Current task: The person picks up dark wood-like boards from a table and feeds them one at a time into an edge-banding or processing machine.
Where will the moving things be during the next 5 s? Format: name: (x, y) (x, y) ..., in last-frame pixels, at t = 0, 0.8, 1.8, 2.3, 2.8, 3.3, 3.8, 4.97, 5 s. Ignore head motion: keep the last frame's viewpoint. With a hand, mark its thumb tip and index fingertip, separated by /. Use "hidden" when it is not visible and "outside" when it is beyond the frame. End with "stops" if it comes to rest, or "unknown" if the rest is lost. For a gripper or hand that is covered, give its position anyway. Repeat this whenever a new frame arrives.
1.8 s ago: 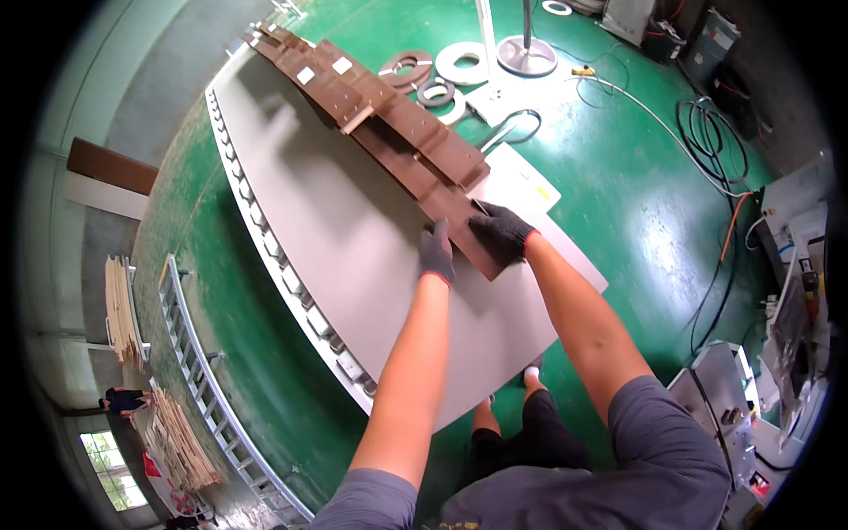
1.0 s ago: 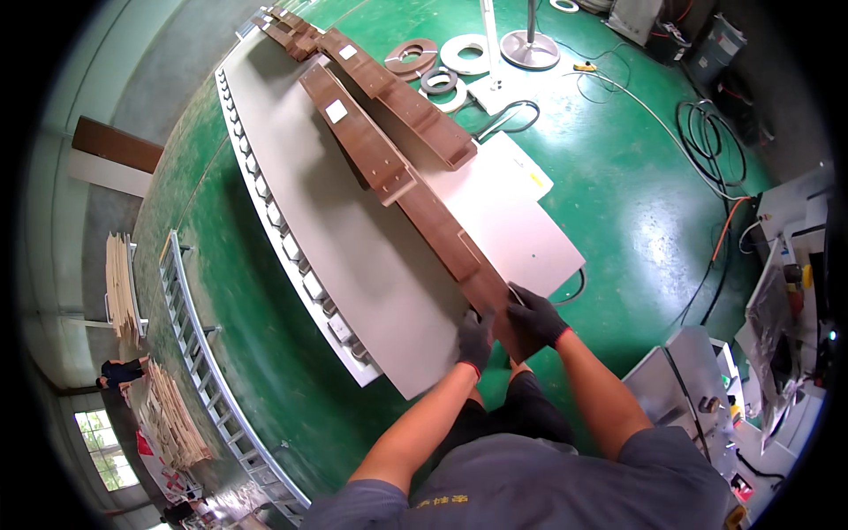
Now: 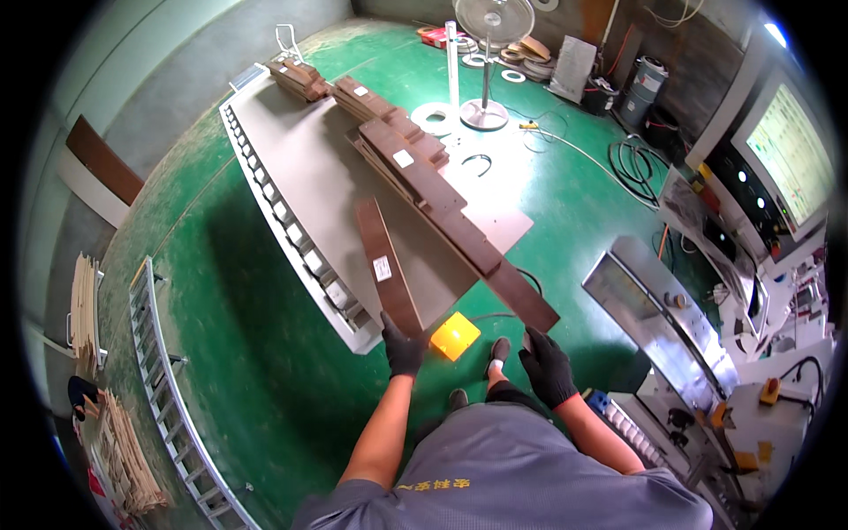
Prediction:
narrow brown board with white label: (387, 265) (357, 356) (438, 317) (623, 399) (661, 440) (668, 454) (679, 475) hidden hidden
narrow brown board with white label: (407, 162) (407, 162) (407, 162) (407, 162) (407, 162) (407, 162) (407, 162) (544, 246) (560, 244)
small metal scraper blade: (526, 341) (383, 340) (450, 309) hidden hidden hidden hidden (656, 391) (660, 389)
left hand: (429, 332)/(382, 313) (374, 350)/(355, 345) (374, 302)/(358, 282) (617, 361)/(615, 351) (667, 424)/(677, 398) (673, 440)/(686, 415) (691, 448)/(701, 436) (524, 248)/(517, 234) (540, 242)/(532, 226)
right hand: (524, 354)/(531, 328) (389, 350)/(368, 311) (442, 336)/(453, 302) (603, 481)/(649, 468) (610, 498)/(630, 500) (619, 505)/(633, 510) (631, 522)/(642, 519) (651, 403)/(659, 383) (655, 401)/(663, 380)

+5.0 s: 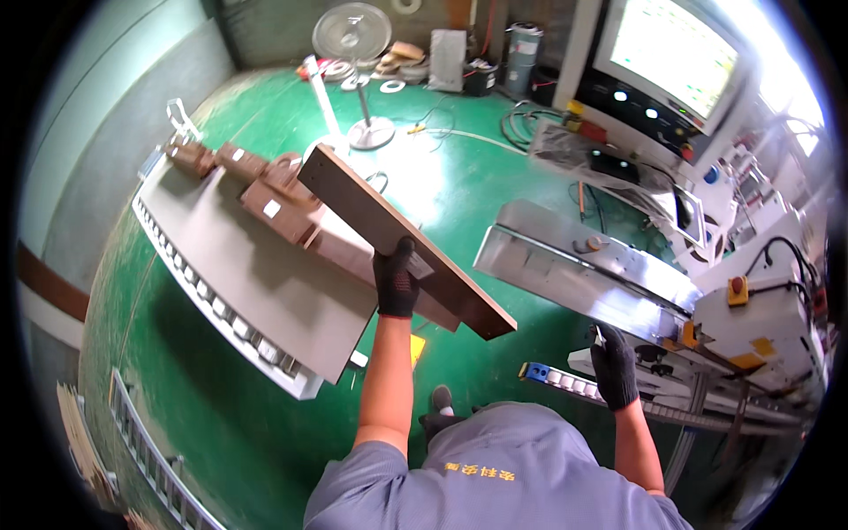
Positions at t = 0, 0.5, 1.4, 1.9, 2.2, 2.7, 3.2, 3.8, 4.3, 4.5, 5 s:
narrow brown board with white label: (405, 242) (629, 235) (738, 366) (742, 379) (743, 383) (754, 382) (749, 397) (730, 400) (655, 383) (664, 373) (685, 377)
small metal scraper blade: (598, 337) (623, 337) (684, 338) (686, 350) (686, 353) (703, 359) (677, 356) (635, 424) (613, 451) (611, 439) (635, 443)
left hand: (406, 244)/(398, 232) (596, 262)/(595, 245) (675, 337)/(684, 321) (680, 349)/(690, 333) (679, 353)/(690, 338) (681, 361)/(708, 300) (675, 374)/(686, 352) (651, 408)/(672, 365) (623, 365)/(623, 342) (629, 359)/(625, 334) (654, 371)/(653, 344)
right hand: (597, 349)/(597, 326) (664, 337)/(675, 305) (673, 345)/(709, 310) (671, 359)/(715, 327) (669, 357)/(711, 323) (682, 365)/(721, 338) (666, 367)/(697, 335) (660, 418)/(686, 398) (603, 460)/(629, 451) (601, 448)/(627, 436) (625, 453)/(646, 437)

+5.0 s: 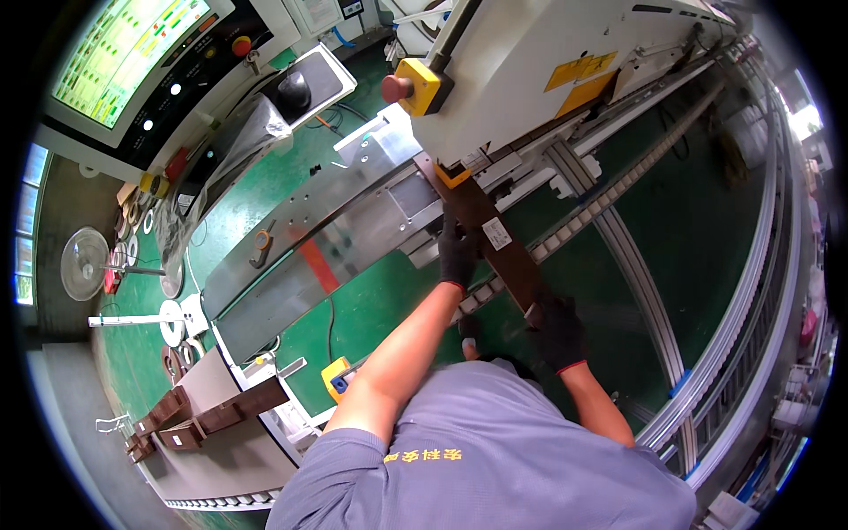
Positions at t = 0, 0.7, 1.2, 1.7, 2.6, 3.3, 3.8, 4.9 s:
narrow brown board with white label: (489, 236) (586, 179) hidden hidden hidden hidden hidden hidden
short brown board with white label: (180, 437) (180, 437) (180, 437) (201, 448) (221, 423) (256, 431) (421, 319) (521, 203)
small metal scraper blade: (531, 313) (498, 315) (472, 316) (415, 350) (268, 329) (306, 340) hidden hidden
left hand: (476, 227)/(451, 201) (441, 201)/(431, 184) (210, 433)/(221, 431) (245, 447)/(243, 443) (258, 366)/(241, 363) (308, 366)/(284, 354) (417, 303)/(387, 268) (510, 204)/(488, 182)
right hand: (530, 331)/(538, 296) (597, 255)/(597, 242) (485, 330)/(473, 310) (425, 357)/(412, 343) (286, 338)/(246, 315) (301, 346)/(272, 304) (492, 346)/(522, 312) (538, 273)/(568, 237)

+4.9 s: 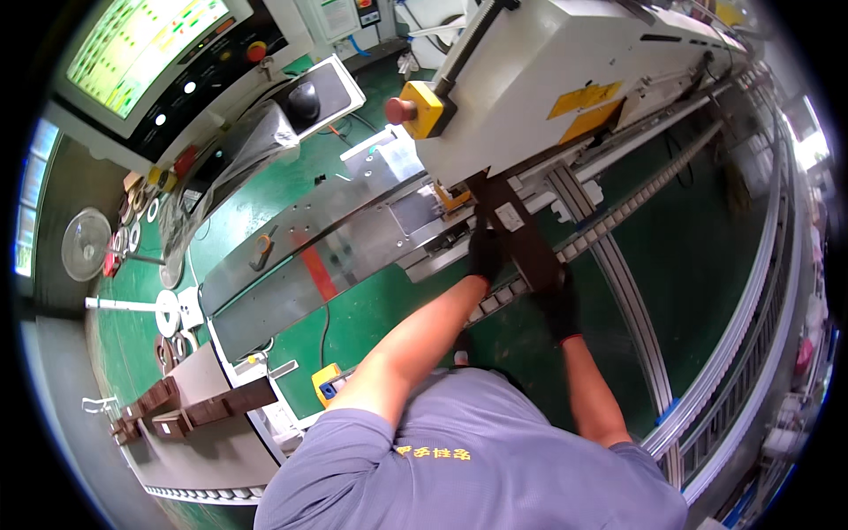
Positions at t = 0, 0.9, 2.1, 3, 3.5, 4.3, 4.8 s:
short brown board with white label: (170, 425) (170, 425) (171, 400) (212, 390) (318, 352) (393, 269) (467, 227)
left hand: (506, 227)/(485, 204) (194, 421)/(207, 427) (211, 366)/(198, 358) (255, 351)/(238, 351) (329, 320)/(311, 296) (415, 282)/(401, 251) (481, 249)/(464, 224)
right hand: (529, 297)/(562, 262) (398, 352)/(389, 315) (254, 351)/(225, 324) (270, 339)/(246, 309) (390, 316)/(416, 289) (424, 321)/(460, 292) (491, 287)/(512, 262)

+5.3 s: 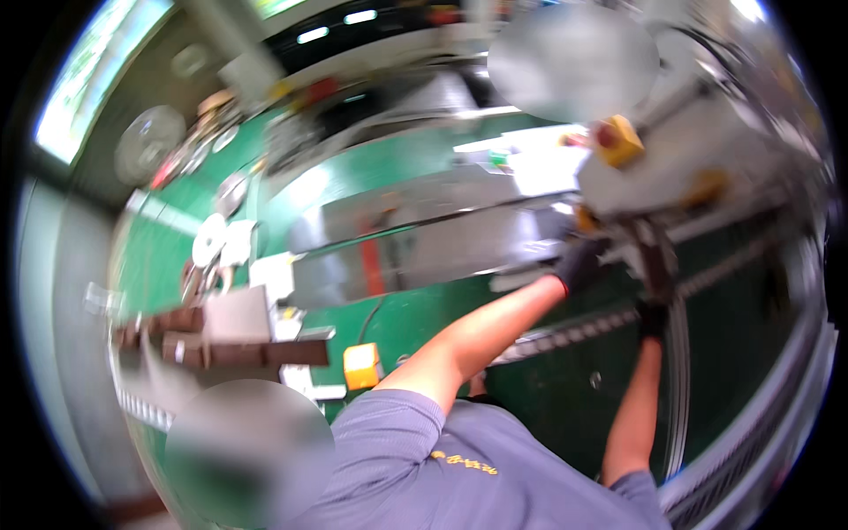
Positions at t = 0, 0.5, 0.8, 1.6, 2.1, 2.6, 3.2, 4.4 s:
short brown board with white label: (186, 351) (182, 346) (190, 339) (150, 367) (232, 400) (271, 395) (501, 309) (640, 264)
left hand: (606, 262)/(605, 241) (211, 341)/(214, 360) (221, 343)/(225, 344) (267, 306)/(253, 293) (347, 306)/(342, 291) (368, 312)/(366, 298) (485, 328)/(470, 275) (632, 274)/(617, 237)
right hand: (632, 306)/(651, 291) (502, 328)/(515, 294) (441, 335)/(443, 296) (368, 306)/(342, 263) (377, 300)/(366, 261) (387, 301)/(379, 257) (532, 356)/(575, 346) (633, 320)/(656, 309)

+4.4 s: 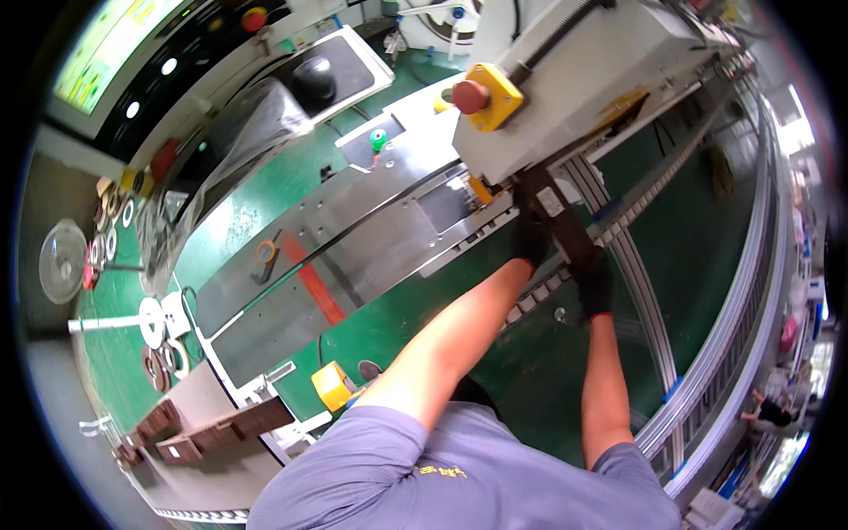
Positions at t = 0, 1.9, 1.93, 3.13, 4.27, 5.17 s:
short brown board with white label: (178, 450) (200, 437) (205, 436) (371, 405) (533, 237) (616, 189)
left hand: (551, 221)/(523, 186) (232, 387)/(202, 375) (238, 388)/(208, 377) (384, 348)/(353, 300) (520, 247)/(487, 210) (206, 356)/(207, 354)
right hand: (569, 264)/(590, 244) (244, 373)/(222, 349) (255, 371)/(231, 343) (469, 361)/(517, 326) (545, 301)/(575, 282) (453, 328)/(448, 314)

